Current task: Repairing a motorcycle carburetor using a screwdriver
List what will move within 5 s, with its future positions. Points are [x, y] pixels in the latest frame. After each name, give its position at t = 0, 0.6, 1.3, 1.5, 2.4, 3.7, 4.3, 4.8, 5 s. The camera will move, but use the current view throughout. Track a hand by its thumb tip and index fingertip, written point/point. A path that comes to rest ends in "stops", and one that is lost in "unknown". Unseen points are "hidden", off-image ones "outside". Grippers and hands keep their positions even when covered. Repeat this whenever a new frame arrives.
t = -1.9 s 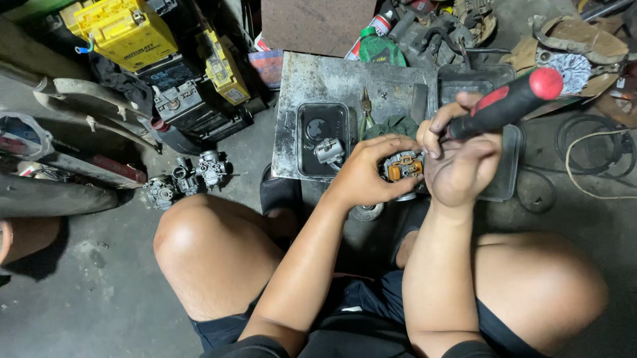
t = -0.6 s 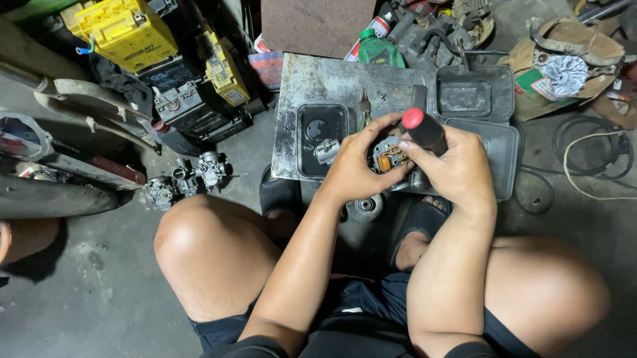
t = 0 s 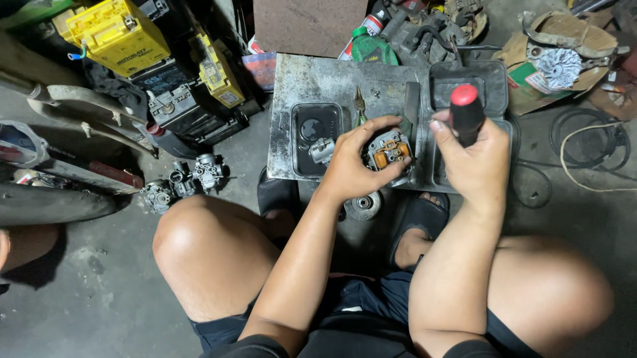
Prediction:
red and black screwdriver: [467, 115] [490, 122] [473, 121] [458, 123] [420, 126] [418, 126] [415, 120] [425, 120] [436, 119]
silver carburetor body: [388, 154] [379, 141] [389, 148] [390, 150] [385, 148] [377, 148] [373, 153] stops
orange carburetor float: [391, 155] [379, 140] [392, 148] [394, 150] [388, 147] [383, 143] [383, 139] [390, 136] [401, 133]
left hand: [403, 162]/[400, 121] [394, 140]/[381, 109] [406, 150]/[397, 118] [410, 151]/[401, 117] [410, 159]/[395, 116] [398, 163]/[384, 119] [392, 157]/[383, 122] [394, 156]/[385, 123] [391, 147]/[388, 126]
right hand: [436, 123]/[437, 113] [471, 142]/[476, 143] [456, 136]/[461, 136] [439, 137]/[444, 131] [390, 156]/[402, 141] [381, 147]/[396, 139] [384, 138]/[394, 130] [397, 135]/[404, 123] [410, 132]/[415, 123]

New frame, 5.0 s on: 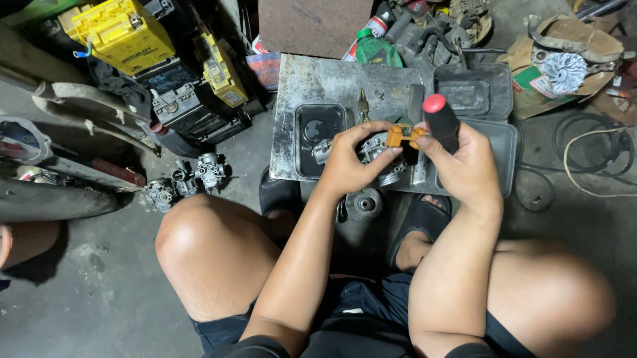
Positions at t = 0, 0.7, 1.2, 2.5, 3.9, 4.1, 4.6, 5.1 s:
red and black screwdriver: [442, 122] [525, 124] [516, 128] [512, 131] [507, 131] [507, 130] [509, 130] [513, 129]
silver carburetor body: [382, 157] [445, 183] [445, 187] [455, 189] [455, 189] [455, 189] [454, 185] [451, 181]
orange carburetor float: [406, 136] [481, 132] [477, 135] [475, 140] [471, 140] [471, 140] [474, 140] [478, 138]
left hand: [397, 150]/[393, 129] [464, 187]/[474, 146] [464, 193]/[472, 148] [474, 195]/[480, 144] [470, 197]/[472, 141] [474, 196]/[479, 142] [473, 188]/[464, 128] [468, 187]/[467, 133]
right hand: [416, 135]/[420, 126] [500, 131]/[496, 151] [491, 137]/[486, 154] [490, 141]/[485, 158] [487, 140]/[483, 159] [489, 140]/[484, 158] [488, 140]/[482, 160] [489, 139]/[489, 157]

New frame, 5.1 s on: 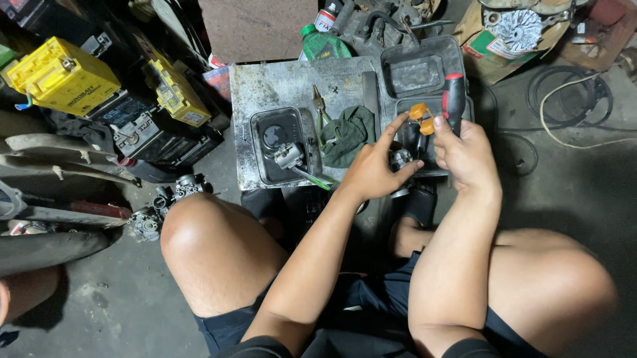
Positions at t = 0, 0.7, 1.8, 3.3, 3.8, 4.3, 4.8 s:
red and black screwdriver: [454, 102] [461, 99] [475, 93] [318, 114] [324, 105] [351, 74] [373, 81]
silver carburetor body: [401, 166] [410, 171] [401, 166] [259, 132] [267, 132] [286, 143] [310, 153]
orange carburetor float: [423, 117] [429, 111] [441, 101] hidden hidden hidden [291, 130]
left hand: [418, 169]/[408, 115] [429, 177]/[427, 125] [417, 172]/[415, 135] [221, 123]/[225, 118] [225, 123]/[235, 115] [250, 128]/[269, 106] [270, 142]/[296, 98]
right hand: [434, 116]/[437, 135] [442, 109]/[444, 128] [454, 100]/[454, 119] [316, 139]/[322, 141] [317, 120]/[319, 128] [337, 89]/[337, 104] [351, 101]/[351, 104]

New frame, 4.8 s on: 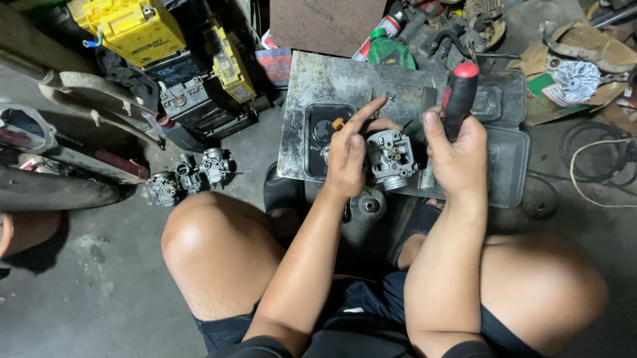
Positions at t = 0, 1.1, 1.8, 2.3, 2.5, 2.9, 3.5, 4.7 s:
red and black screwdriver: [459, 99] [415, 129] [407, 112] [408, 111] [410, 111] [416, 115] [413, 121] [434, 129]
silver carburetor body: [390, 157] [421, 177] [418, 164] [418, 165] [419, 166] [420, 172] [415, 169] [430, 181]
metal screwdriver shaft: hidden [455, 155] [517, 128] [507, 126] [509, 126] [500, 129] [472, 149] [470, 157]
left hand: [356, 138]/[386, 99] [425, 149]/[425, 109] [411, 136]/[392, 90] [410, 135]/[392, 87] [412, 138]/[396, 88] [417, 145]/[402, 90] [412, 144]/[411, 102] [439, 165]/[452, 124]
right hand: [430, 113]/[428, 116] [443, 157]/[436, 136] [521, 122]/[531, 125] [516, 124]/[525, 124] [518, 123]/[526, 124] [502, 123]/[511, 125] [469, 153]/[474, 146] [443, 152]/[444, 129]

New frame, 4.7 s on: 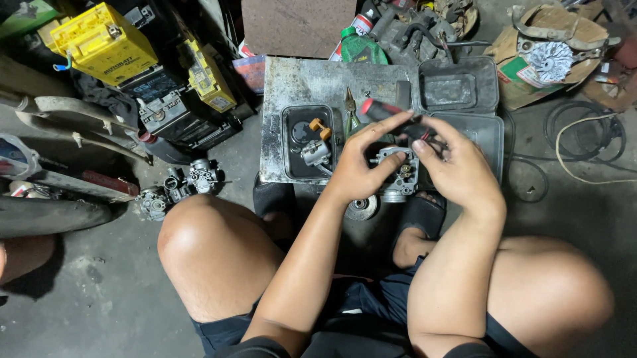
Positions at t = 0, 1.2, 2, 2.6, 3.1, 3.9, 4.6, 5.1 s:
red and black screwdriver: [398, 121] [513, 102] [512, 109] [510, 114] [494, 120] [504, 120] [505, 120] [511, 120]
left hand: [405, 155]/[411, 114] [406, 147]/[409, 138] [406, 147]/[411, 139] [407, 149]/[411, 142] [410, 151]/[411, 143] stops
right hand: [412, 143]/[411, 120] [476, 127]/[453, 117] [492, 136]/[449, 127] [489, 141]/[447, 132] [473, 143]/[438, 136] [482, 145]/[443, 138] [484, 146]/[444, 138] [488, 147]/[449, 140]

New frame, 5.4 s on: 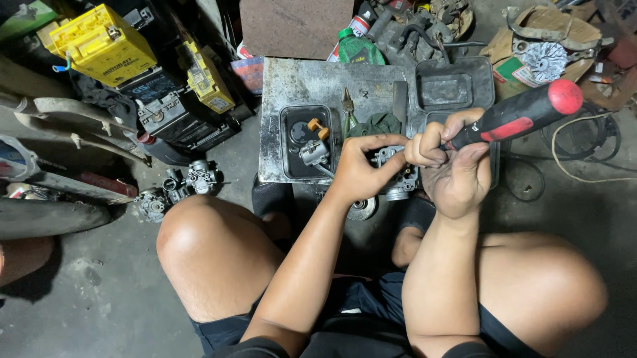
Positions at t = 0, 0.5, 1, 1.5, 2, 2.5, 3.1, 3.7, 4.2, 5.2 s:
red and black screwdriver: [510, 117] [510, 113] [511, 109] [510, 108] [502, 109] [495, 112] [496, 110] [492, 111] [490, 113] [483, 123]
right hand: [488, 143]/[449, 136] [489, 140]/[449, 132] [486, 136]/[447, 125] [482, 134]/[449, 121] [474, 134]/[444, 122] [462, 135]/[437, 130] [467, 138]/[438, 136] [464, 139]/[436, 138] [461, 141]/[434, 139] [457, 151]/[431, 149]

